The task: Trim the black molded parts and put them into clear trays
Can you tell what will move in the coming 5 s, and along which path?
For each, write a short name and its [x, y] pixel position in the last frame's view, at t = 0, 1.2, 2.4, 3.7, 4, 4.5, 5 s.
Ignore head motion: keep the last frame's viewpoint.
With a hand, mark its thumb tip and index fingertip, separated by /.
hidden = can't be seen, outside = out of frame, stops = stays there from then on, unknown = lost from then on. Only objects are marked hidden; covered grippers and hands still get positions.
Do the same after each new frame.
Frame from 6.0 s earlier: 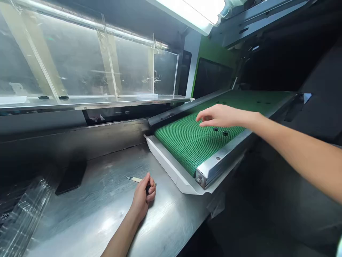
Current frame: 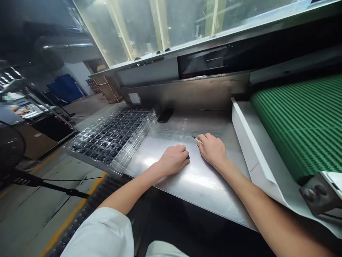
slim trimming knife: [198, 141] [204, 133] [210, 132] [205, 135] stops
black molded part: hidden [201, 134] [202, 133] [197, 127] stops
black molded part: [188, 157] [178, 157] stops
left hand: [189, 161]/[185, 158] [198, 131]/[202, 128] [203, 132]/[207, 131] [198, 127]/[200, 124] stops
right hand: [199, 141]/[199, 140] [196, 134]/[199, 133] [203, 130]/[204, 135] [202, 132]/[198, 136] stops

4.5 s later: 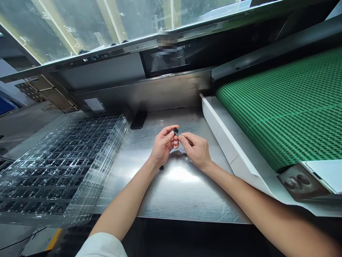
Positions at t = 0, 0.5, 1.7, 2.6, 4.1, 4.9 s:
slim trimming knife: [185, 139] [186, 138] [174, 150] [188, 139] [183, 140] [182, 141]
black molded part: [161, 168] [161, 168] hidden [176, 137] [173, 135] [173, 134]
left hand: [176, 133]/[177, 127] [176, 132]/[177, 127] [159, 128]/[159, 128] [177, 134]/[178, 136] [175, 131]/[177, 131] [174, 131]/[176, 131]
right hand: [181, 135]/[179, 139] [182, 135]/[180, 138] [172, 150]/[165, 150] [180, 137]/[179, 137] [178, 137]/[179, 144] [178, 137]/[182, 145]

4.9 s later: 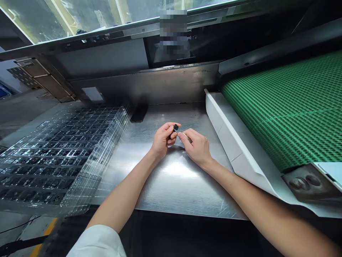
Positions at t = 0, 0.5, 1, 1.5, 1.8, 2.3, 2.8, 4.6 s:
slim trimming knife: [184, 136] [185, 137] [184, 137] [185, 137] [185, 137] [190, 131] [181, 135] hidden
black molded part: [175, 128] [176, 129] [177, 130] [176, 129] [177, 129] [174, 130] hidden outside
left hand: [177, 126]/[179, 126] [178, 126]/[179, 127] [178, 126]/[180, 128] [178, 126]/[180, 127] [178, 126]/[180, 127] [177, 125]/[177, 126] [174, 129]/[174, 130] outside/[4, 170]
right hand: [181, 132]/[184, 141] [181, 132]/[184, 141] [181, 132]/[183, 141] [181, 132]/[183, 141] [181, 132]/[182, 141] [191, 126]/[185, 135] [181, 134]/[179, 140] unknown

